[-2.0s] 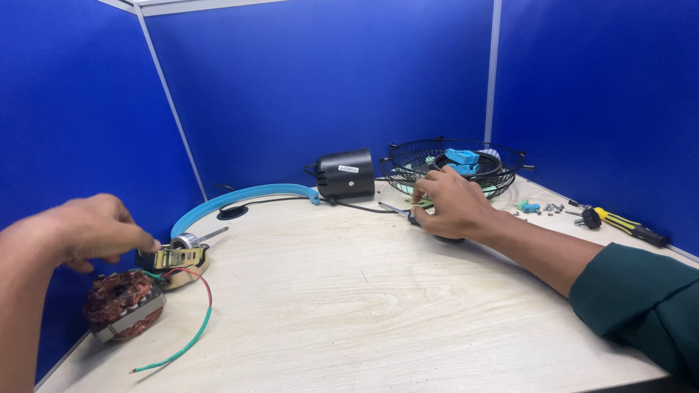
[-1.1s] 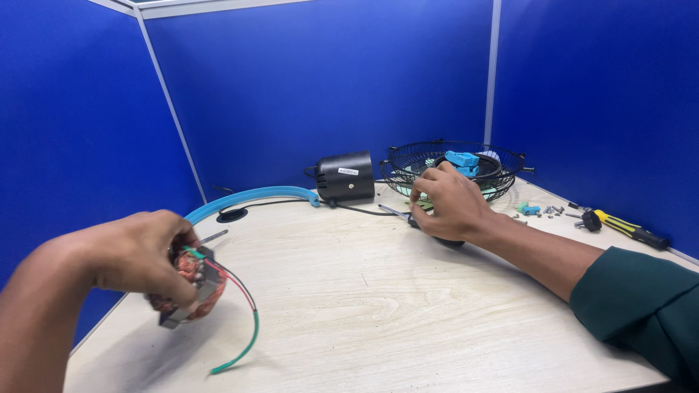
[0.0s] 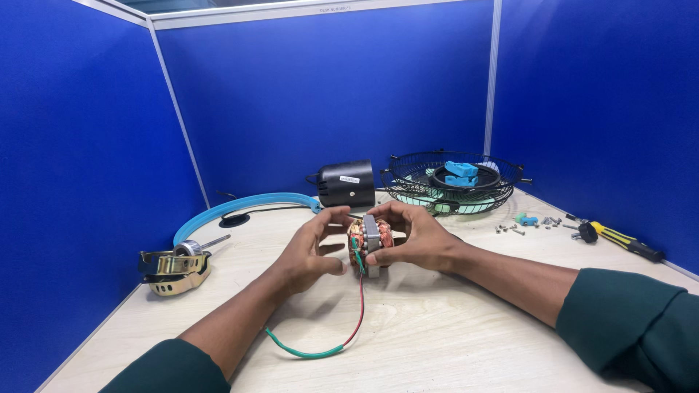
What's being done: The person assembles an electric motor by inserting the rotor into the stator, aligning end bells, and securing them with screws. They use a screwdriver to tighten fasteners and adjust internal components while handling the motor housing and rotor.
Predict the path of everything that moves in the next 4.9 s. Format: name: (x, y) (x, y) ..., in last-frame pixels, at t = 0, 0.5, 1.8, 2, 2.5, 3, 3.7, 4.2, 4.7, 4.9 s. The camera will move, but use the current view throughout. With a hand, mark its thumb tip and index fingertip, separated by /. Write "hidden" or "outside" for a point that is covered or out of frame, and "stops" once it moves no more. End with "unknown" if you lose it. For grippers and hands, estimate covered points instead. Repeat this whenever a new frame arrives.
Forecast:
copper-wound stator with wires: (370, 243) (365, 243) (350, 211) (346, 213) (347, 213) (346, 214) (346, 214) (346, 213) (344, 210) (341, 209)
silver rotor with shaft: (189, 250) (189, 250) (189, 250) (189, 250) (189, 250) (185, 248) (253, 243) (282, 258) (303, 260) (312, 251)
brass-coloured motor end bell: (173, 263) (173, 263) (173, 263) (173, 263) (173, 263) (167, 274) (235, 267) (264, 271) (288, 269) (296, 258)
brass-coloured motor end bell: (177, 281) (177, 281) (177, 281) (177, 281) (177, 281) (171, 285) (241, 278) (269, 289) (291, 289) (300, 278)
left hand: (342, 269)/(351, 208) (357, 266)/(360, 236) (346, 224)/(343, 208) (341, 220)/(329, 205) (228, 229)/(203, 225) (196, 277)/(171, 256) (255, 275)/(240, 253) (266, 295)/(279, 259) (287, 297)/(303, 257) (298, 285)/(308, 246)
right hand: (371, 264)/(368, 218) (369, 273)/(363, 225) (356, 224)/(352, 214) (354, 226)/(353, 213) (352, 223)/(353, 186) (355, 226)/(352, 193) (352, 244)/(343, 234) (351, 243)/(351, 237) (323, 236)/(316, 231) (334, 228)/(331, 233)

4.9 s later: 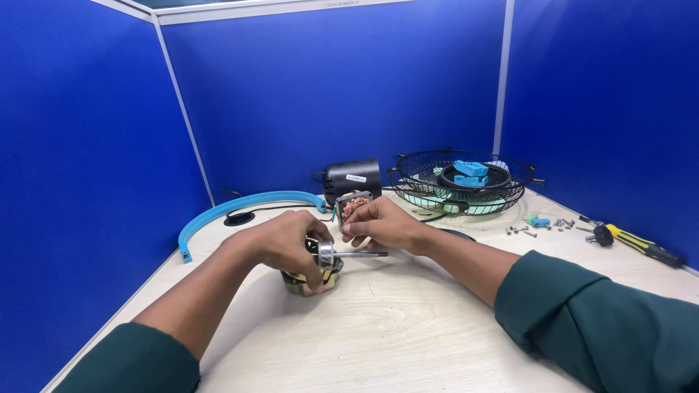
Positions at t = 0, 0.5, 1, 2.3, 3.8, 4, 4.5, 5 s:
silver rotor with shaft: (325, 254) (360, 238) (361, 232) (374, 239) stops
brass-coloured motor end bell: (309, 262) (346, 236) (342, 231) (296, 229) hidden (244, 246) stops
brass-coloured motor end bell: (311, 282) (348, 259) (347, 249) (299, 246) (299, 246) (299, 243) (319, 251) (324, 252)
left hand: (310, 288)/(320, 247) (358, 271)/(345, 200) (355, 271)/(337, 231) (304, 238)/(282, 209) (292, 249)/(273, 224) (303, 264)/(278, 243) (314, 283)/(311, 217) (330, 281)/(312, 215)
right hand: (346, 229)/(343, 234) (378, 243)/(374, 241) (379, 236)/(374, 232) (389, 243)/(387, 239) (389, 250)/(388, 242) stops

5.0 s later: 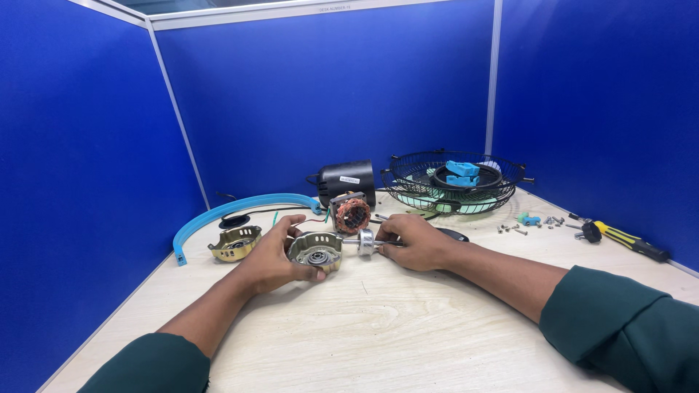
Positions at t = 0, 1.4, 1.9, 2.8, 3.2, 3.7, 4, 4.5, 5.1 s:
silver rotor with shaft: (366, 242) (365, 241) (352, 228) (345, 241) (341, 246) (348, 245) hidden hidden hidden
brass-coloured motor end bell: (316, 252) (312, 240) (318, 239) (327, 244) (330, 247) (339, 244) (350, 228) (351, 234) (348, 236)
left hand: (322, 280)/(303, 216) (323, 273)/(306, 219) (330, 274)/(321, 220) (336, 277)/(336, 229) (341, 279)/(342, 231) (350, 273)/(339, 220) (362, 261)/(340, 206) (361, 266)/(346, 207) (357, 269)/(343, 213)
right hand: (381, 250)/(381, 243) (378, 248)/(379, 243) (369, 234)/(366, 227) (363, 244)/(356, 234) (358, 252)/(348, 243) (365, 247)/(350, 238) (364, 240)/(349, 232) (361, 248)/(346, 240) (359, 245)/(346, 241)

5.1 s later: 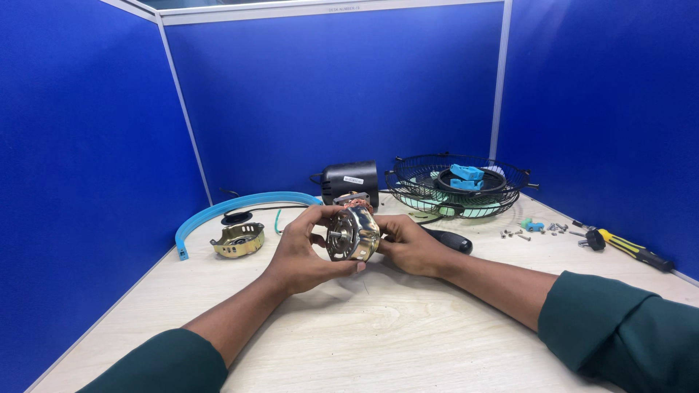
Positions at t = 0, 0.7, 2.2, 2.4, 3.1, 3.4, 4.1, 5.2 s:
silver rotor with shaft: hidden (353, 241) (343, 244) stops
brass-coloured motor end bell: (238, 241) (238, 241) (238, 241) (244, 238) (260, 224) (278, 225) (285, 229) hidden
brass-coloured motor end bell: (353, 235) (345, 240) (332, 246) (332, 247) (332, 247) (332, 248) (332, 247) (327, 243)
left hand: (360, 268)/(348, 212) (355, 272)/(341, 223) (273, 236)/(265, 212) (261, 252)/(241, 237) (251, 199)/(262, 223) (257, 200)/(284, 222) (284, 211)/(289, 229) (343, 274)/(329, 223)

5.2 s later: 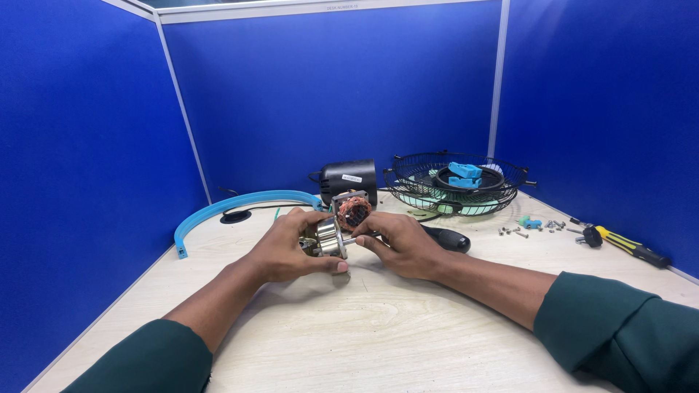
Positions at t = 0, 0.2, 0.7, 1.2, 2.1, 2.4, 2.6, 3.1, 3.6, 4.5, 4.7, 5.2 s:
silver rotor with shaft: (340, 242) (339, 243) (337, 236) (339, 237) (350, 248) (350, 251) (351, 252) (357, 255) (358, 256) (359, 255) (361, 255) (365, 257)
brass-coloured motor end bell: (328, 241) (328, 242) (324, 238) (321, 240) (251, 225) (247, 228) (245, 231) (245, 244) stops
left hand: (344, 272)/(329, 221) (342, 271)/(329, 233) (336, 263)/(325, 231) (334, 261)/(319, 237) (264, 232)/(245, 209) (261, 237)/(238, 220) (258, 236)/(233, 224) (261, 244)/(231, 231) (259, 250)/(235, 223) (351, 267)/(348, 229) (358, 273)/(360, 228) (362, 274)/(367, 240)
right hand: (356, 243)/(356, 239) (357, 244)/(360, 239) (360, 233)/(361, 233) (365, 228)/(362, 227) (367, 239)/(365, 241) (368, 242)/(366, 245) (370, 244)/(367, 246) (376, 249)/(371, 251) (378, 254)/(374, 255) (383, 255)/(376, 252) (387, 254)/(377, 254) (377, 258)/(369, 247)

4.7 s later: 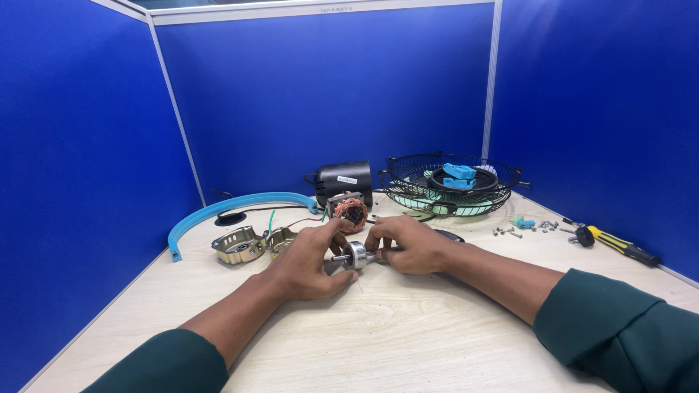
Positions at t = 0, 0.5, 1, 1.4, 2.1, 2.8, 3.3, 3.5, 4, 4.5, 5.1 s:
silver rotor with shaft: (356, 255) (360, 258) (364, 256) (366, 255) (363, 253) (367, 242) (366, 246) (365, 246) (365, 246) (367, 251) (368, 251)
left hand: (353, 273)/(355, 228) (357, 274)/(362, 240) (360, 273)/(367, 245) (361, 271)/(368, 244) (359, 269)/(367, 241) (362, 257)/(371, 230) (361, 260)/(371, 235) (360, 260)/(370, 236) (361, 260)/(368, 237) (360, 267)/(368, 237) (364, 268)/(365, 236)
right hand: (383, 254)/(372, 254) (372, 259)/(364, 248) (455, 153)/(451, 138) (534, 159)/(526, 168) (540, 150)/(521, 168) (526, 128)/(504, 163) (511, 130)/(497, 170) (505, 136)/(503, 161) (503, 134)/(504, 155) (512, 178)/(520, 180) (441, 173)/(438, 160)

